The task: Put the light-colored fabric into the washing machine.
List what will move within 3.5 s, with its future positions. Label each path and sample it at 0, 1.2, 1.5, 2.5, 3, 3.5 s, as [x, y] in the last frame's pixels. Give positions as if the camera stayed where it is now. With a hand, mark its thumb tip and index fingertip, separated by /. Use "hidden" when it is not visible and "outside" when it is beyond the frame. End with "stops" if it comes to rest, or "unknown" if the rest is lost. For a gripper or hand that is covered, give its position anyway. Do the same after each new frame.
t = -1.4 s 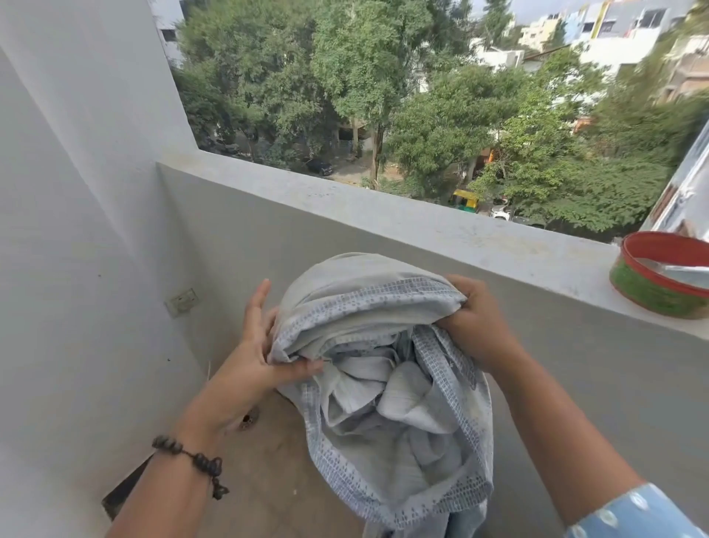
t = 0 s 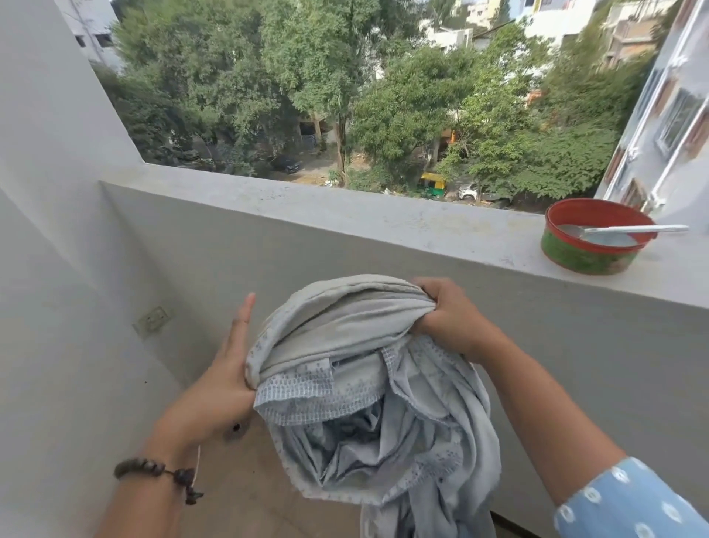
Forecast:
light gray patterned sheet: [374, 397] [365, 353] [345, 369] [394, 437] [393, 441] [311, 331]
left hand: [306, 396]/[257, 289] [257, 233]/[268, 217] [203, 295]/[230, 265] [391, 492]/[278, 243] [346, 340]/[339, 268] [200, 226]/[180, 195]
right hand: [398, 323]/[385, 309] [431, 393]/[433, 340] [445, 327]/[435, 303] [433, 303]/[413, 295] [424, 364]/[408, 256] [406, 331]/[402, 303]

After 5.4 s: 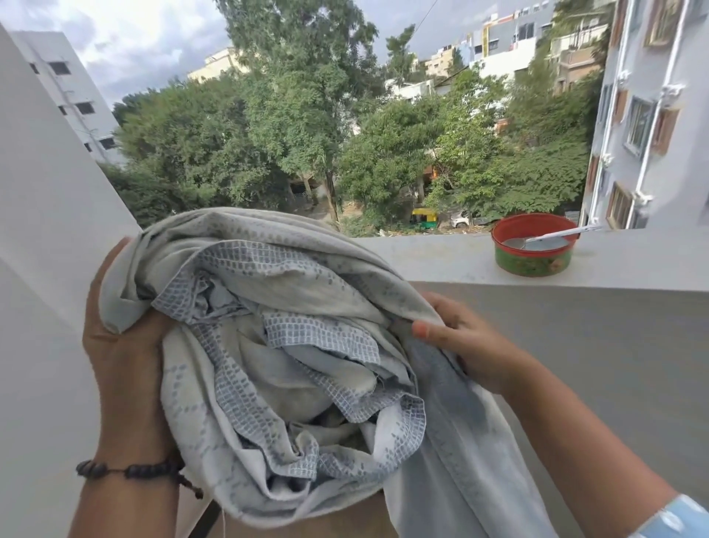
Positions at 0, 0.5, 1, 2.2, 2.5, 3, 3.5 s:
light gray patterned sheet: hidden [310, 367] [366, 385] [351, 405] [376, 416] [407, 436] [388, 418]

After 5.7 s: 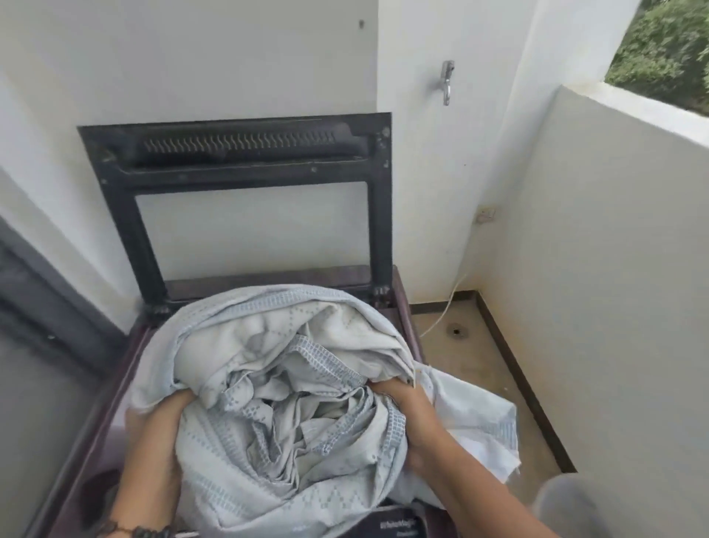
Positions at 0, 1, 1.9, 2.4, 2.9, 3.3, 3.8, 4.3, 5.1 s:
light gray patterned sheet: [290, 405] [263, 441] [257, 428] [265, 434] [252, 447] [266, 451] [267, 456] [263, 449] [263, 449]
left hand: [198, 387]/[199, 367] [228, 419]/[195, 422] [239, 437]/[205, 400] [254, 467]/[243, 454] [251, 420]/[248, 380] [279, 449]/[267, 397] [279, 446]/[261, 402] [276, 405]/[253, 368] [288, 419]/[263, 377]
right hand: [364, 390]/[356, 374] [322, 433]/[324, 428] [291, 431]/[304, 421] [278, 463]/[283, 424] [295, 479]/[273, 436] [291, 473]/[285, 440] [292, 454]/[289, 419] [285, 431]/[290, 390] [287, 451]/[304, 392]

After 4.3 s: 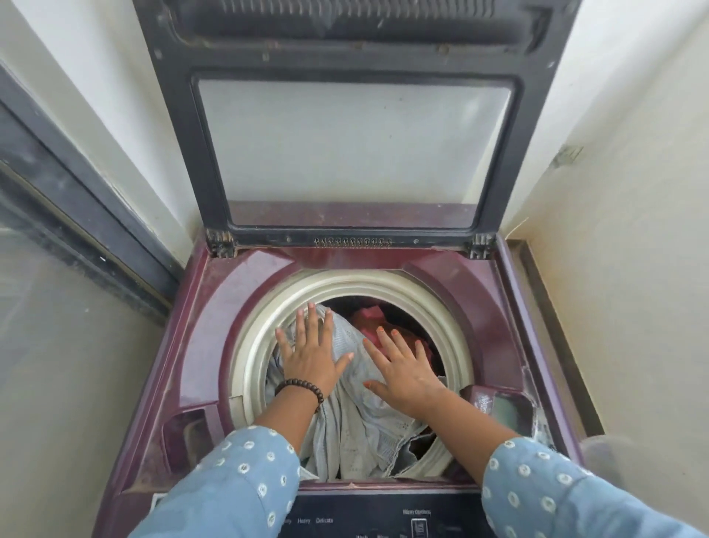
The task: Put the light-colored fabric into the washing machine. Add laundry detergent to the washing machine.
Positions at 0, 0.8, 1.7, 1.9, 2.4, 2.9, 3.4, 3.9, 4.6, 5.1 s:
left hand: [351, 348]/[324, 306] [380, 371]/[350, 322] [473, 361]/[438, 297] [555, 371]/[505, 295] outside/[699, 314] outside outside unknown
right hand: [364, 378]/[366, 335] [392, 410]/[396, 343] [483, 358]/[507, 303] [543, 358]/[572, 307] outside outside unknown

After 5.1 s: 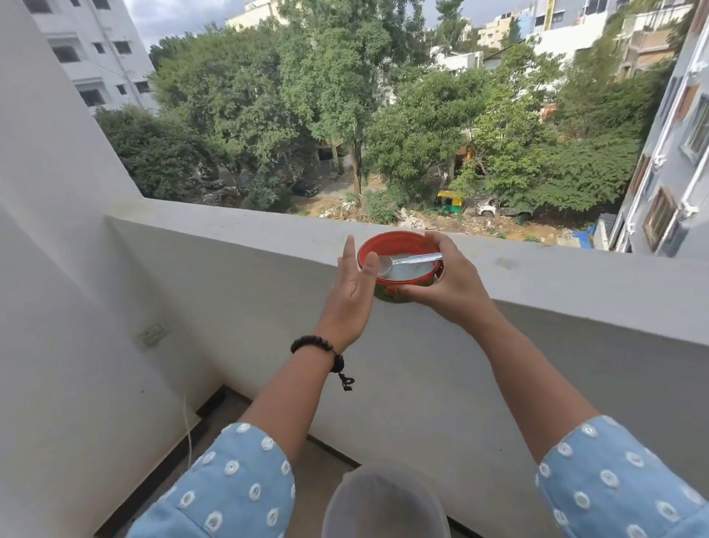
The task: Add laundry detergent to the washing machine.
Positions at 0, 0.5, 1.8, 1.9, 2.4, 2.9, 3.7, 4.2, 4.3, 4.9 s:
red and green detergent tub: [399, 265] [253, 357] outside outside outside outside outside outside outside outside
metal measuring spoon: [409, 261] [250, 356] outside outside outside outside outside outside outside outside
left hand: [374, 253]/[350, 232] [161, 371]/[156, 354] outside outside outside outside outside outside outside outside
right hand: [387, 289]/[419, 234] [232, 404]/[249, 326] outside outside outside outside outside outside outside outside

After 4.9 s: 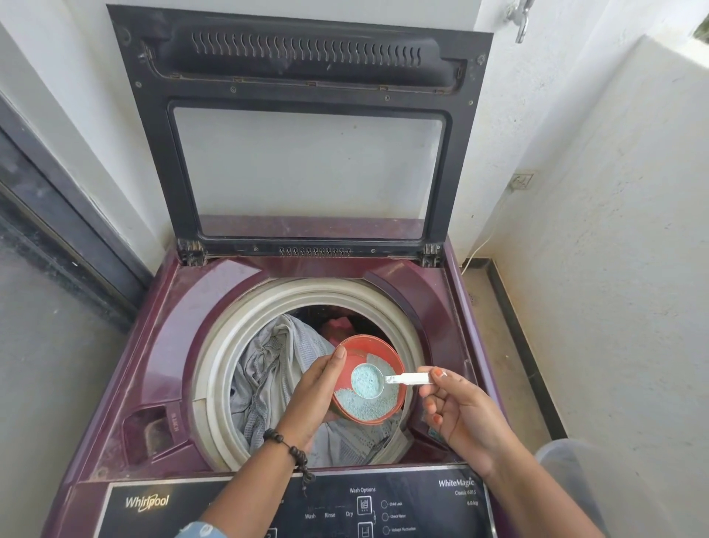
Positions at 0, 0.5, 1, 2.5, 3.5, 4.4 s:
red and green detergent tub: [366, 379] [369, 384] [370, 388] [372, 406] [363, 393] [379, 399]
metal measuring spoon: [393, 379] [396, 386] [400, 395] [507, 435] [478, 433] [472, 422]
left hand: [342, 349]/[356, 357] [345, 352]/[359, 364] [348, 355]/[360, 368] [359, 371]/[360, 383] [350, 357]/[344, 370] [354, 372]/[358, 380]
right hand: [429, 375]/[413, 372] [430, 383]/[415, 381] [429, 387]/[413, 386] [565, 451]/[545, 442] [524, 453]/[513, 444] [519, 449]/[506, 433]

